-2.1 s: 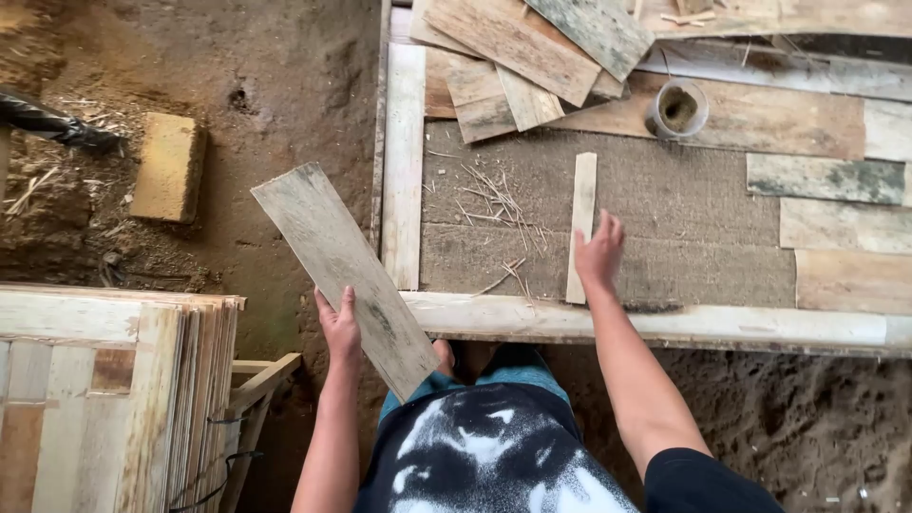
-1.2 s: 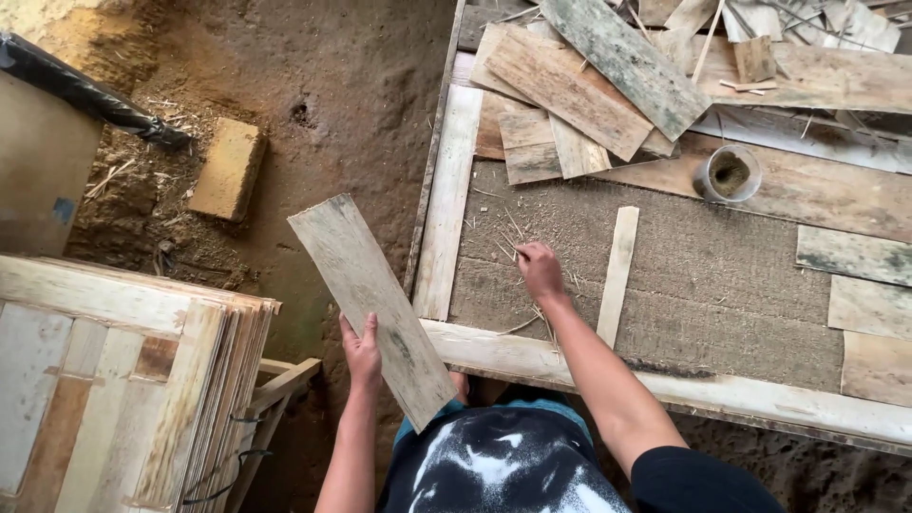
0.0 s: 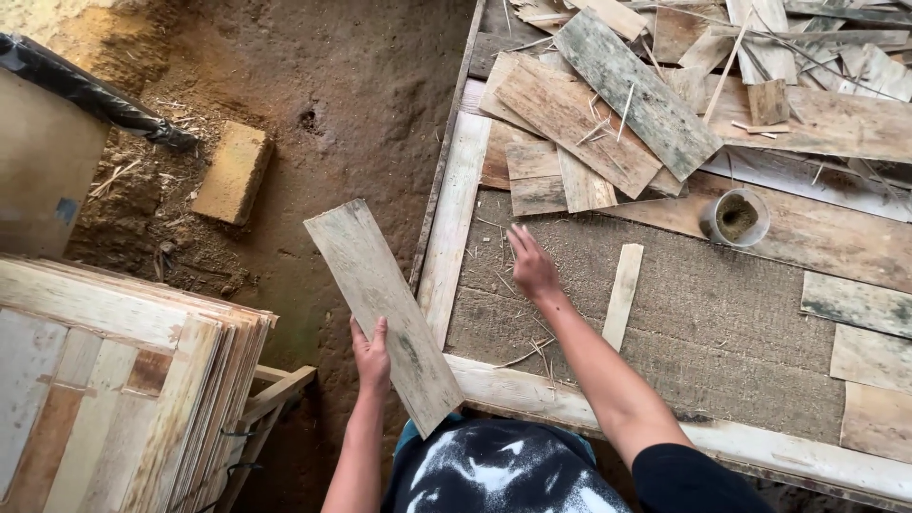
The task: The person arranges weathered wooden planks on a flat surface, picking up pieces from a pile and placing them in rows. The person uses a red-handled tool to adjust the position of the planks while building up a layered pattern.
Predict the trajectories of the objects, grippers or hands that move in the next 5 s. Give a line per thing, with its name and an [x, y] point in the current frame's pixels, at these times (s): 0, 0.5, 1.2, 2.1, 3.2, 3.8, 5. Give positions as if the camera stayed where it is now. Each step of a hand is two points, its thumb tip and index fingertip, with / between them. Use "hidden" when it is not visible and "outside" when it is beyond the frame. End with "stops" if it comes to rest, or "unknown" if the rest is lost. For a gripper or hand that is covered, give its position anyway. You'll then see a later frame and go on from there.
grey plank with dark green stains: [385, 316] [375, 325] [390, 321] [434, 315] [431, 319] [433, 334] [421, 356]
bunch of wood splinters: hidden [504, 269] [523, 278] [523, 282] [555, 306] stops
left hand: [380, 324]/[364, 313] [370, 335]/[354, 324] [386, 333]/[372, 321] [434, 310]/[418, 295] [434, 320]/[417, 302] [435, 334]/[419, 315] [424, 356]/[407, 339]
right hand: [525, 259]/[505, 232] [515, 284]/[495, 270] [532, 282]/[527, 280] [535, 289]/[522, 273] [543, 352]/[559, 336] [544, 353]/[542, 346] [542, 353]/[548, 348]

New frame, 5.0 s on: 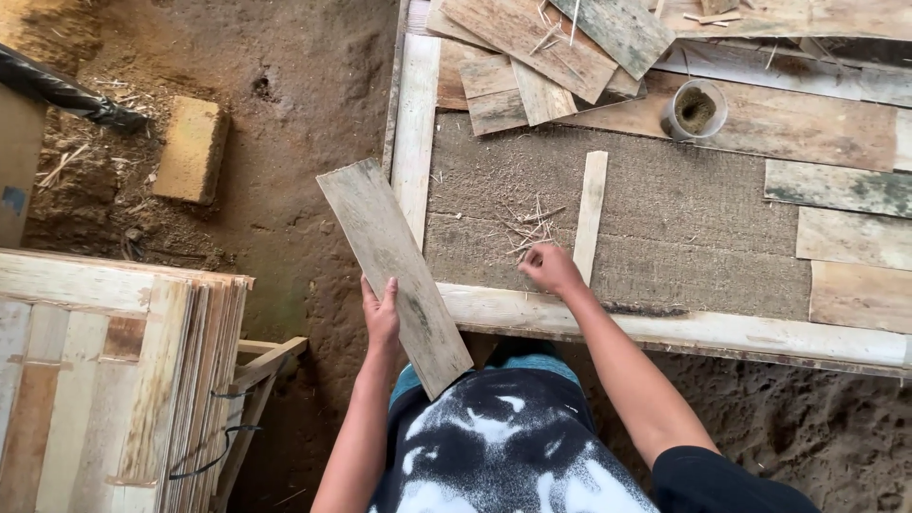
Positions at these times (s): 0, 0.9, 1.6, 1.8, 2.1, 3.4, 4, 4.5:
grey plank with dark green stains: [395, 278] [415, 276] [410, 284] [415, 278] [419, 267] [414, 238] [414, 230] [431, 221]
bunch of wood splinters: [533, 228] [533, 228] [520, 247] [519, 247] [518, 259] outside outside hidden
left hand: [397, 276]/[379, 263] [413, 275]/[394, 260] [410, 282]/[391, 273] [417, 278]/[396, 266] [421, 266]/[402, 251] [417, 234]/[398, 224] [414, 223]/[388, 208] [429, 214]/[422, 209]
right hand: [518, 271]/[524, 265] [526, 290]/[526, 286] [517, 257]/[520, 236] [517, 263]/[518, 239] [524, 261]/[520, 250] [506, 228]/[512, 201] [522, 214]/[519, 206] [563, 257]/[597, 258]

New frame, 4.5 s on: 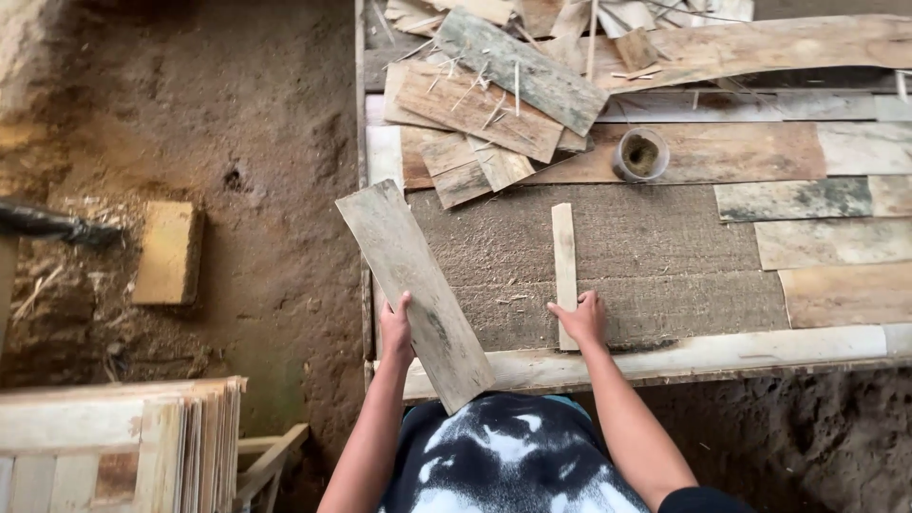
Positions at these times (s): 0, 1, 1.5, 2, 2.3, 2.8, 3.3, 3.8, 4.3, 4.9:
grey plank with dark green stains: [415, 296] [639, 276] [700, 255] [671, 243] [671, 244] [679, 254] [694, 244] [696, 241] [694, 244] [702, 241]
narrow pale wooden strip: [566, 276] [734, 252] [783, 220] [750, 220] [754, 224] [754, 238] [769, 226] [771, 221] [769, 224] [780, 210]
red utility knife: hidden [610, 322] [649, 280] [554, 258] [553, 259] [545, 264] [573, 259] stops
left hand: [411, 291]/[404, 286] [616, 291]/[603, 300] [665, 255]/[654, 271] [571, 265]/[561, 270] [574, 269]/[562, 270] [571, 277]/[560, 279] [593, 272]/[583, 271] stops
right hand: [548, 307]/[579, 303] [727, 304]/[729, 297] [757, 253]/[760, 256] [738, 253]/[739, 249] [744, 257]/[744, 252] [750, 270]/[745, 265] [764, 254]/[760, 251] [766, 250]/[761, 246] [764, 252]/[757, 247] [768, 245]/[768, 243]

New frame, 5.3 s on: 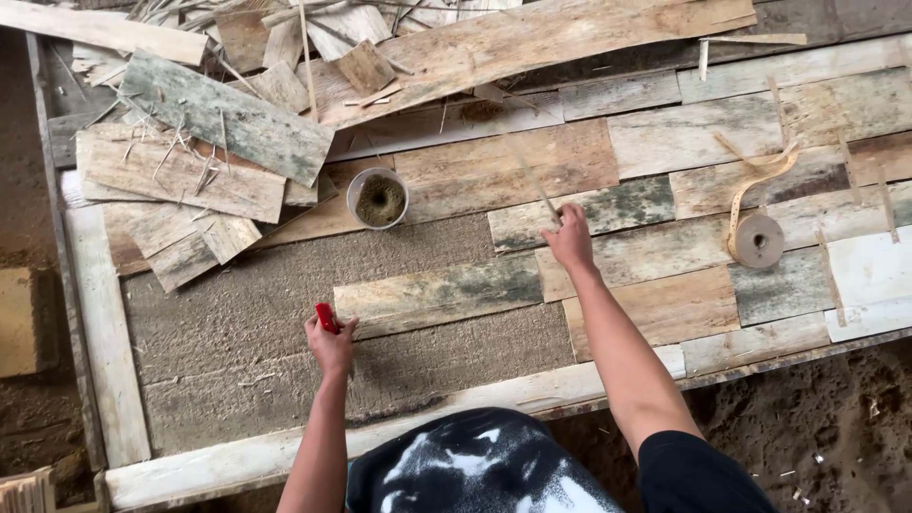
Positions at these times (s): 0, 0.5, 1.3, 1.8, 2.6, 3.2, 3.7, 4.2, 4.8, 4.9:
narrow pale wooden strip: [542, 192] [686, 159] [682, 181] [554, 165] [525, 189] [304, 321] [177, 357] [198, 296] [145, 342] [140, 371]
red utility knife: [325, 318] [321, 316] [321, 317] [321, 316] [316, 315] [280, 322] [154, 344] [160, 290] [102, 330] [101, 364]
tan wooden plank: [187, 175] [187, 175] [187, 175] [187, 175] [187, 175] [187, 175] [182, 175] [195, 120] [207, 254] [198, 285]
left hand: [359, 324]/[345, 332] [358, 321]/[340, 331] [354, 318]/[339, 330] [356, 319]/[341, 331] [330, 306]/[326, 319] [305, 313]/[301, 312] [177, 326]/[178, 327] [189, 282]/[185, 276] [142, 327]/[142, 320] [141, 356]/[142, 349]
right hand: [543, 231]/[555, 218] [645, 205]/[667, 202] [638, 209]/[659, 209] [560, 214]/[571, 199] [530, 228]/[542, 228] [291, 354]/[304, 355] [267, 202]/[291, 198] [288, 160]/[299, 161] [318, 278]/[329, 274] [315, 294]/[316, 287]

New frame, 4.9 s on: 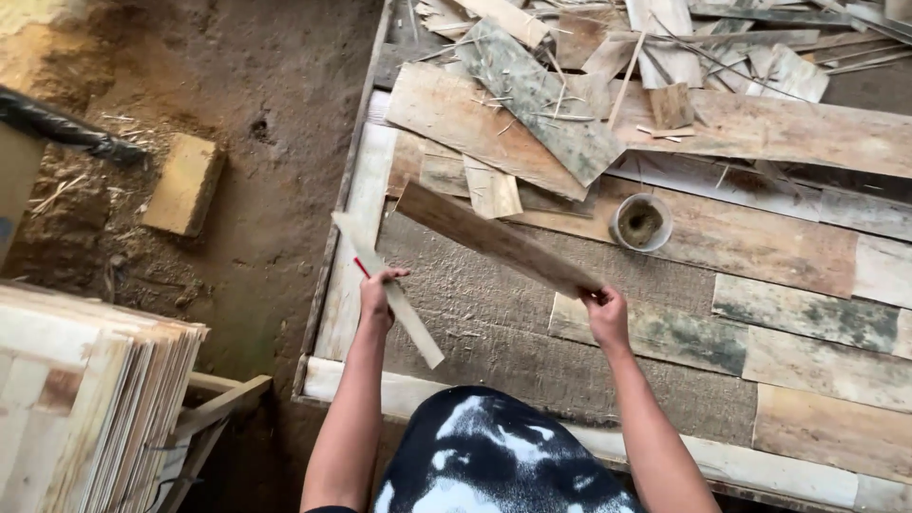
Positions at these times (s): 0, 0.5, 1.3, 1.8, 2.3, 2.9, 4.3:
narrow pale wooden strip: [388, 289] [364, 310] [359, 298] [379, 302] [378, 312] [370, 308] [326, 307]
red utility knife: [362, 269] [354, 290] [341, 283] [363, 284] [362, 294] [352, 296] hidden
tan wooden plank: [499, 239] [463, 287] [489, 233] [554, 100] stops
pale cream wooden plank: [492, 188] [492, 188] [492, 188] [492, 188] [500, 155] [504, 225] [339, 303]
left hand: [394, 277]/[396, 271] [366, 302]/[369, 289] [369, 292]/[366, 288] [387, 294]/[386, 287] [385, 301]/[384, 296] [379, 303]/[377, 294] [325, 292]/[334, 290]
right hand: [576, 288]/[579, 282] [549, 321]/[550, 304] [570, 279]/[575, 275] [512, 211]/[524, 214] [522, 176]/[526, 175] [593, 272]/[592, 271] [506, 293]/[511, 290]

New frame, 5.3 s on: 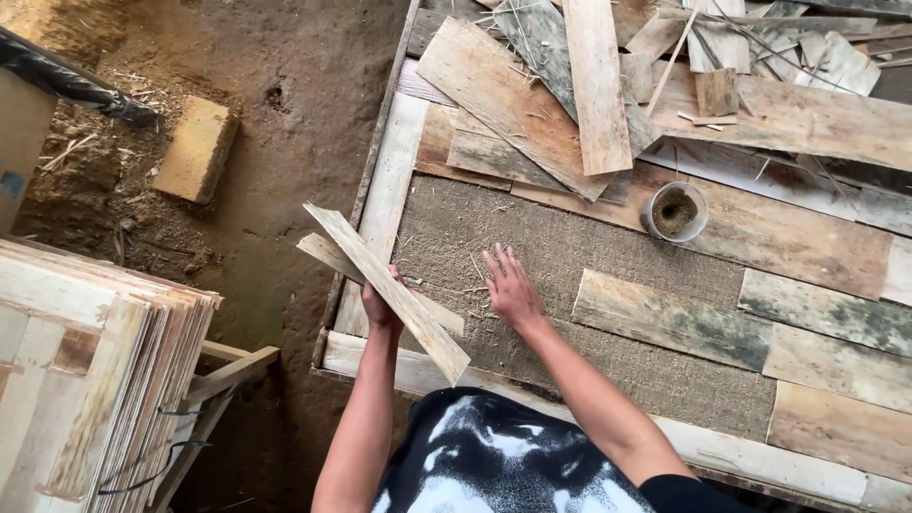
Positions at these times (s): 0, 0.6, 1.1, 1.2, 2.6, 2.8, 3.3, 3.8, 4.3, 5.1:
narrow pale wooden strip: [380, 285] [379, 291] [384, 289] [386, 290] [380, 280] [375, 285] [398, 279] [384, 271] [405, 266] [426, 273]
red utility knife: hidden hidden hidden hidden hidden [358, 272] [387, 254] [370, 261] [397, 252] [423, 248]
pale cream wooden plank: [388, 292] [388, 300] [391, 296] [392, 297] [489, 244] [500, 256] [487, 260] [486, 259] [493, 272] [488, 268]
left hand: [372, 268]/[395, 274] [370, 272]/[396, 280] [376, 271]/[397, 278] [377, 272]/[398, 279] [379, 266]/[384, 267] [377, 271]/[380, 267] [403, 263]/[403, 252] [391, 264]/[397, 248] [413, 260]/[417, 245] [441, 263]/[440, 267]
right hand: [487, 280]/[483, 253] [476, 315]/[465, 287] [499, 320]/[491, 320] [500, 320]/[493, 320] [569, 285]/[572, 284] [573, 289]/[575, 287] [549, 302]/[563, 290] [569, 288]/[570, 282] [562, 283]/[578, 270] [592, 151]/[607, 145]

